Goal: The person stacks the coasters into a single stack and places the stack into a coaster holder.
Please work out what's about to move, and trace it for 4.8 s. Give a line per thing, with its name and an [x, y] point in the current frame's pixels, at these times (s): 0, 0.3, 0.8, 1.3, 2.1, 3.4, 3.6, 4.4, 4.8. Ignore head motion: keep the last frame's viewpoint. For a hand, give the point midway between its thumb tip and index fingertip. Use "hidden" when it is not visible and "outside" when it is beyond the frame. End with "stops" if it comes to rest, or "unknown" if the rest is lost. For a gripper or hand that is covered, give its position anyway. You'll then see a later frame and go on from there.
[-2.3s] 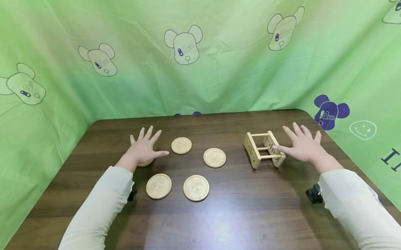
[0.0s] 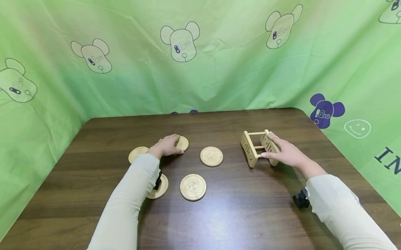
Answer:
round wooden coaster: [179, 144] [179, 144] [178, 146] [179, 149] [179, 157] stops
left hand: [193, 143] [192, 144] [192, 145] [191, 148] [192, 156] [202, 152] [207, 152] [223, 155] [224, 156]

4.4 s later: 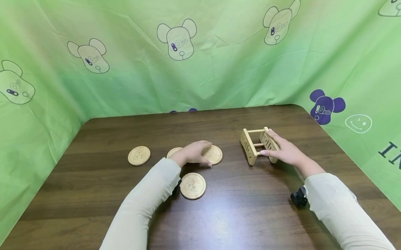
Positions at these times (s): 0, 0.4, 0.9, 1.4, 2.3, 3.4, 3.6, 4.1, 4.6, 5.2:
round wooden coaster: [211, 155] [211, 155] [211, 155] [208, 154] [190, 153] [178, 154] stops
left hand: [222, 154] [223, 154] [223, 154] [220, 154] [201, 151] [190, 153] stops

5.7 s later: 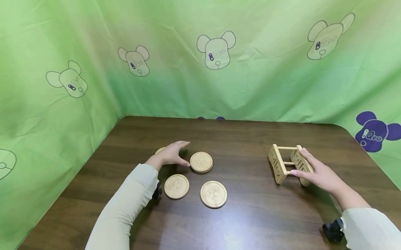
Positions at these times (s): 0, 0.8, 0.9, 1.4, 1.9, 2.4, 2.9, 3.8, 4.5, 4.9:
round wooden coaster: [165, 156] [165, 156] [165, 156] [165, 156] [166, 155] [166, 155] [167, 155] hidden [189, 154] [193, 156]
left hand: [201, 153] [186, 152] [185, 153] unknown

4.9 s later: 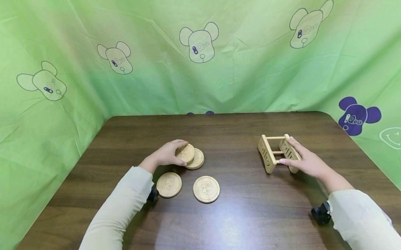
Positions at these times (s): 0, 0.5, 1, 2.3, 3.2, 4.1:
round wooden coaster: [184, 153] [190, 155] stops
left hand: [197, 153] [202, 155] [206, 156] [203, 155] [191, 160] [185, 174]

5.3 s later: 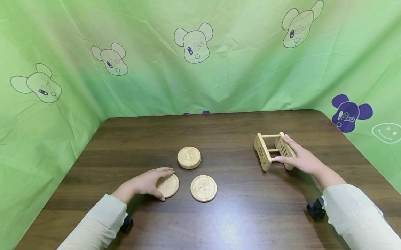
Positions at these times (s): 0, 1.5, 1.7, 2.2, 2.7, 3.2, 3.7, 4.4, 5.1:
round wooden coaster: [166, 185] [171, 169] [173, 165] [178, 158] [183, 156] [189, 153] stops
left hand: [180, 185] [185, 169] [187, 165] [191, 158] [196, 156] [201, 153] stops

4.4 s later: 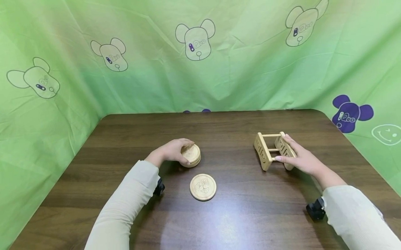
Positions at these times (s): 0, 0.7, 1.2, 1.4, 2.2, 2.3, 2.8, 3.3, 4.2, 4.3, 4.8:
left hand: [202, 153] [203, 152] [205, 155] [206, 157] [214, 170] [214, 172] [217, 180] [216, 185] stops

